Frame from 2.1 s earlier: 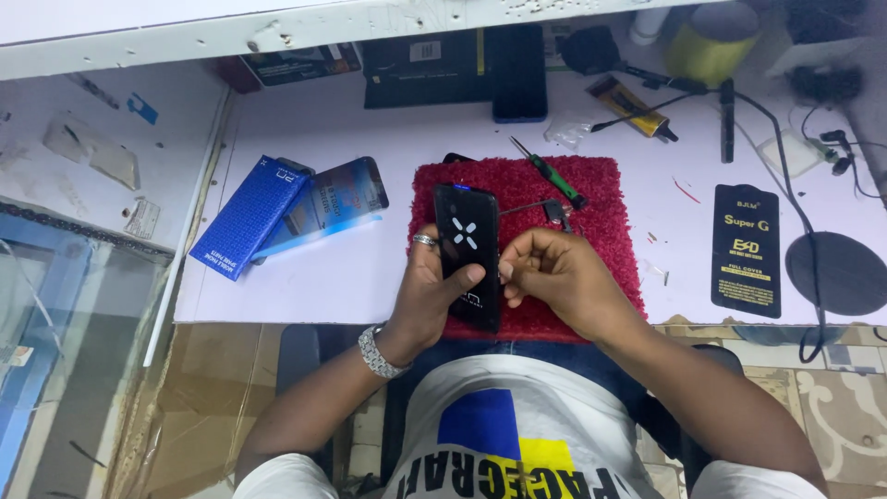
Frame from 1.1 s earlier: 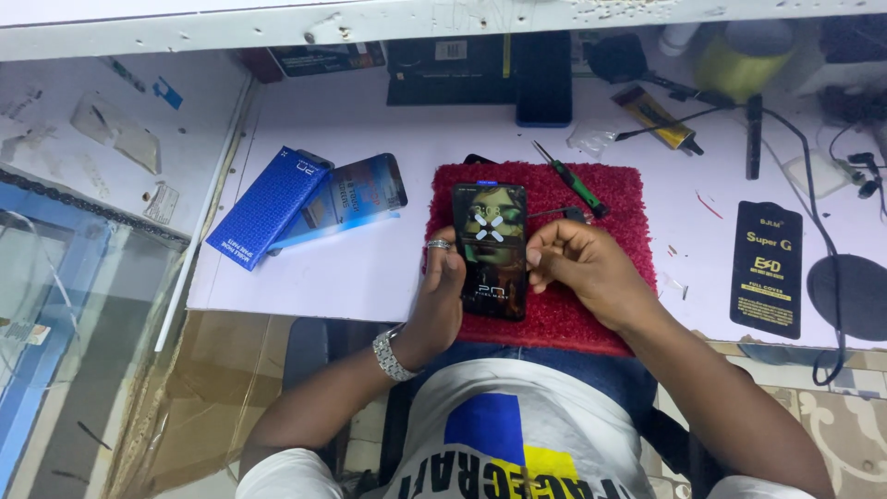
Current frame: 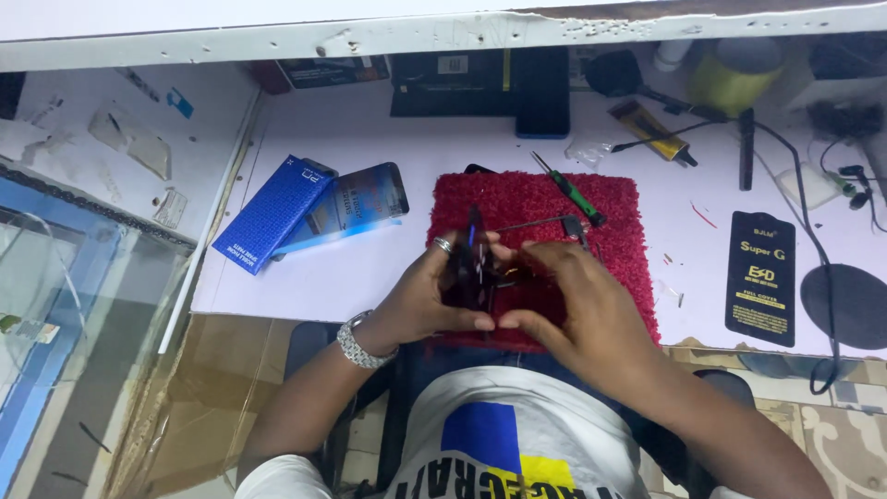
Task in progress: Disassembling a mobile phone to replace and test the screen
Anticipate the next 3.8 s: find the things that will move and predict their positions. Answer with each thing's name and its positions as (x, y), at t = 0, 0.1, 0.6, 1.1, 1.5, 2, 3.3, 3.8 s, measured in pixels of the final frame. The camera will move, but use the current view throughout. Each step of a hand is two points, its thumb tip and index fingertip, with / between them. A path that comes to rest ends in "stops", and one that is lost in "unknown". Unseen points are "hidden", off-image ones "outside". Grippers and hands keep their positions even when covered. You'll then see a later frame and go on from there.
phone body (chassis with circuit board): (473, 263) (493, 272) (511, 281) (513, 283) (516, 285) (517, 284) (492, 279) (473, 286)
phone screen panel: (478, 261) (497, 270) (517, 281) (520, 283) (526, 286) (527, 283) (524, 278) (519, 282)
left hand: (497, 336)/(496, 240) (505, 343)/(508, 247) (508, 350)/(519, 260) (511, 349)/(520, 259) (512, 350)/(517, 260) (512, 346)/(512, 256) (497, 338)/(500, 246) (479, 343)/(485, 248)
right hand: (506, 324)/(525, 247) (519, 318)/(527, 247) (524, 330)/(525, 271) (529, 318)/(538, 255) (534, 321)/(554, 250) (540, 313)/(549, 239) (515, 330)/(558, 237) (507, 338)/(537, 231)

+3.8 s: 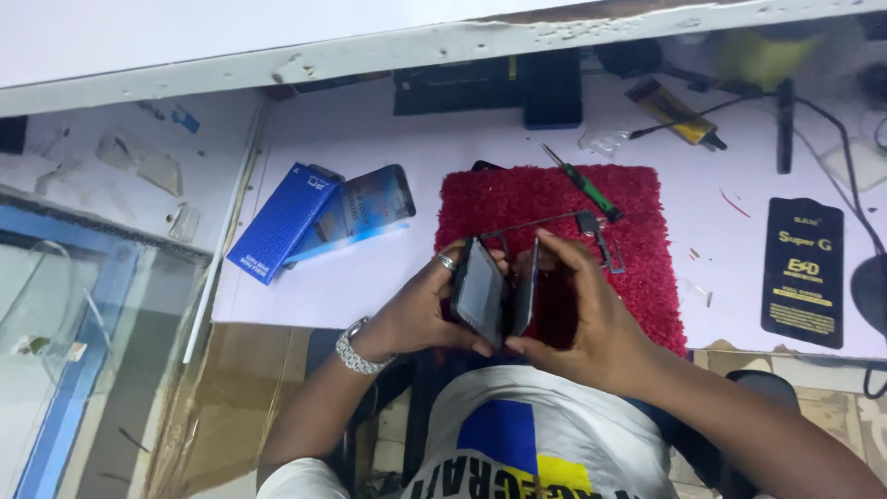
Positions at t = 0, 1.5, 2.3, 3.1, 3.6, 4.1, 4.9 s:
phone body (chassis with circuit board): (480, 292) (443, 292) (445, 269) (481, 290) (508, 303) (512, 305) (495, 294)
phone screen panel: (527, 288) (579, 347) (466, 262) hidden hidden hidden hidden
silver phone battery: hidden hidden hidden (485, 309) (506, 326) (511, 329) (496, 315)
left hand: (486, 352)/(492, 252) (435, 366)/(460, 253) (495, 309)/(470, 236) (418, 275)/(518, 266) (449, 287)/(545, 273) (482, 283)/(543, 284) (426, 274)/(529, 284)
right hand: (515, 347)/(544, 234) (552, 407)/(631, 274) (505, 322)/(500, 277) (523, 312)/(533, 306) (518, 287)/(519, 276) (526, 284)/(530, 279) (521, 296)/(538, 288)

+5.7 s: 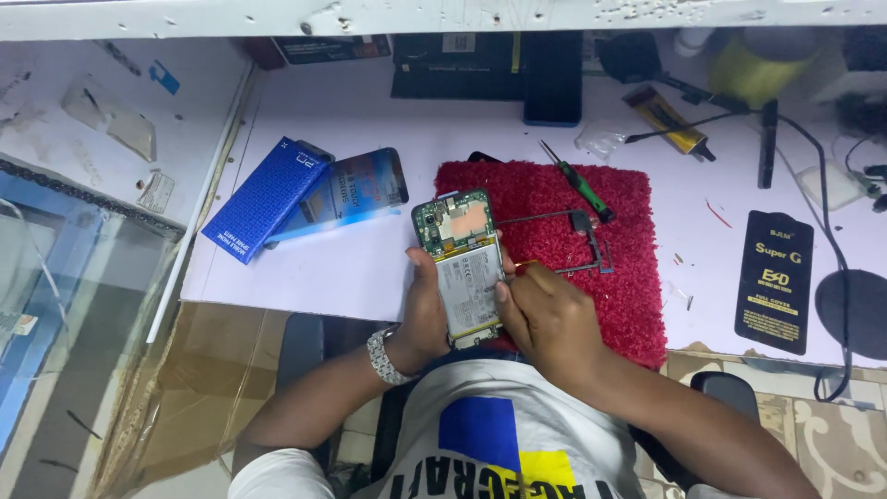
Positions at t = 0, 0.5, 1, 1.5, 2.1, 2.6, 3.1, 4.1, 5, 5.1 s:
phone body (chassis with circuit board): (463, 269) (469, 273) (471, 277) (473, 279) (467, 261) (477, 280) (490, 285) (486, 295) (468, 257) (472, 254)
silver phone battery: (470, 288) (473, 292) (474, 297) (476, 300) (475, 301) (597, 227) (594, 222) (633, 233) stops
left hand: (401, 257)/(500, 241) (403, 254)/(510, 237) (405, 257)/(509, 241) (411, 253)/(511, 246) (422, 251)/(504, 238) (425, 250)/(522, 253) (435, 246)/(532, 273) (437, 261)/(491, 248) (425, 291)/(484, 218) (442, 294)/(501, 222)
right hand: (500, 287)/(517, 311) (502, 291)/(517, 308) (504, 294)/(517, 311) (508, 297)/(519, 313) (492, 326)/(517, 292) (617, 217)/(624, 185) (588, 213)/(607, 214) (489, 264)/(494, 258) (471, 337)/(522, 234) (475, 333)/(525, 232)

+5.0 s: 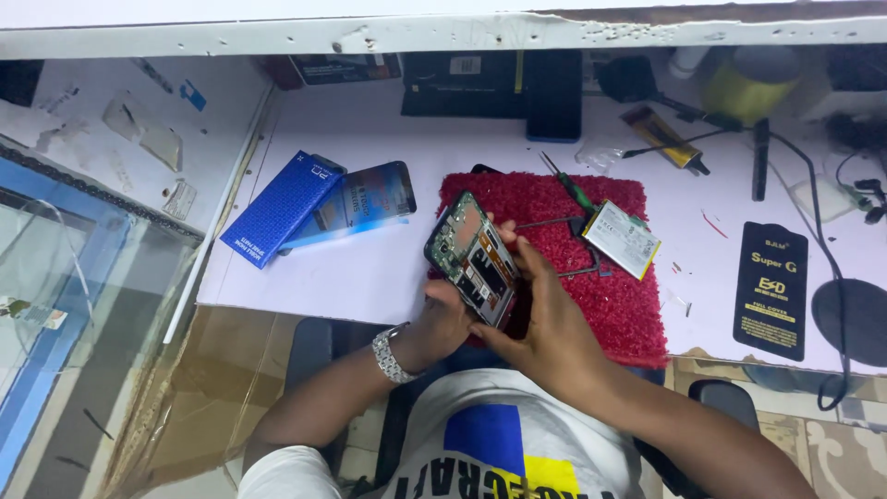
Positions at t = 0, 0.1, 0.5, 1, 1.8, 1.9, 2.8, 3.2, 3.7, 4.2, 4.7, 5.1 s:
phone body (chassis with circuit board): (474, 259) (478, 257) (497, 241) (562, 208) (600, 238) (591, 250) (473, 267) (504, 325) (509, 339) stops
phone screen panel: hidden hidden (451, 246) (473, 264) (375, 182) (379, 188) stops
green and black screwdriver: (572, 187) (572, 187) (572, 187) (572, 187) (572, 187) (572, 187) (572, 187) (565, 172) (516, 176) (534, 257) (529, 255) (524, 249)
left hand: (434, 289)/(489, 222) (449, 291)/(505, 226) (464, 303)/(453, 267) (435, 247)/(484, 214) (375, 148)/(352, 145) (374, 155)/(359, 154) (379, 234)/(430, 170) (441, 267)/(502, 236) (453, 285)/(517, 258) (453, 274)/(524, 256) stops
right hand: (476, 337)/(525, 238) (481, 333)/(528, 237) (483, 319)/(532, 230) (521, 306)/(584, 213) (633, 274)/(604, 242) (634, 275)/(612, 242) (554, 220)/(528, 228) (580, 179)/(594, 176) (542, 196)/(523, 170) (510, 278)/(539, 273) stops

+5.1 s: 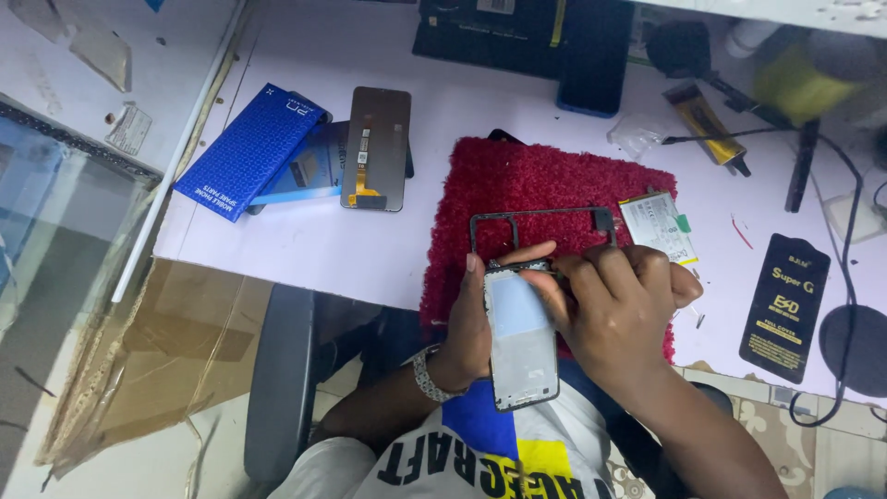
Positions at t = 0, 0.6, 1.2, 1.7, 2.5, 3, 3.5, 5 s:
green and black screwdriver: (589, 272) (614, 281) (613, 278) (596, 275) (598, 273) (607, 279) (596, 283) (596, 285)
left hand: (470, 258)/(551, 249) (485, 251)/(537, 250) (478, 254)/(542, 255) (482, 248)/(551, 245) (484, 250)/(528, 262) (494, 253)/(536, 257) (494, 244)/(539, 261) (515, 241)/(561, 251)
right hand: (530, 270)/(562, 268) (522, 268)/(549, 261) (535, 277)/(544, 276) (529, 273)/(539, 275) (529, 275)/(541, 279) (532, 272)/(542, 276) (522, 281)/(531, 283) (532, 284)/(530, 277)

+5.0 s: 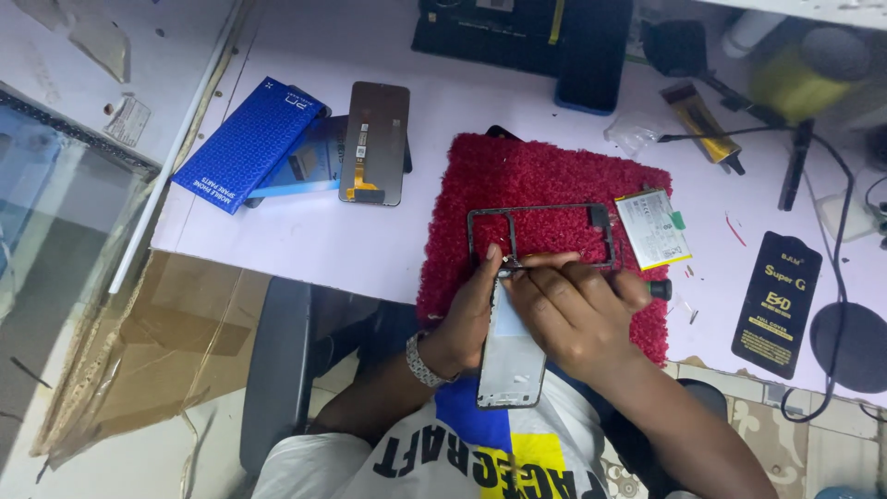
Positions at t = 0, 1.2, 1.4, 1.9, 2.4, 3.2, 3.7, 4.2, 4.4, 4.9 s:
green and black screwdriver: (588, 279) (582, 327) (585, 312) (589, 302) (587, 300) (587, 301) (583, 315) (581, 311) (579, 322) (579, 319)
left hand: (511, 238)/(557, 249) (490, 235)/(569, 249) (523, 247)/(589, 266) (504, 243)/(581, 255) (506, 247)/(577, 257) (516, 237)/(585, 247) (498, 245)/(569, 255) stops
right hand: (527, 281)/(525, 274) (517, 339)/(510, 313) (510, 318)/(513, 306) (507, 297)/(518, 293) (509, 296)/(517, 293) (510, 293)/(521, 293) (504, 313)/(515, 305) (504, 309)/(514, 300) (505, 320)/(515, 306) (504, 313)/(514, 301)

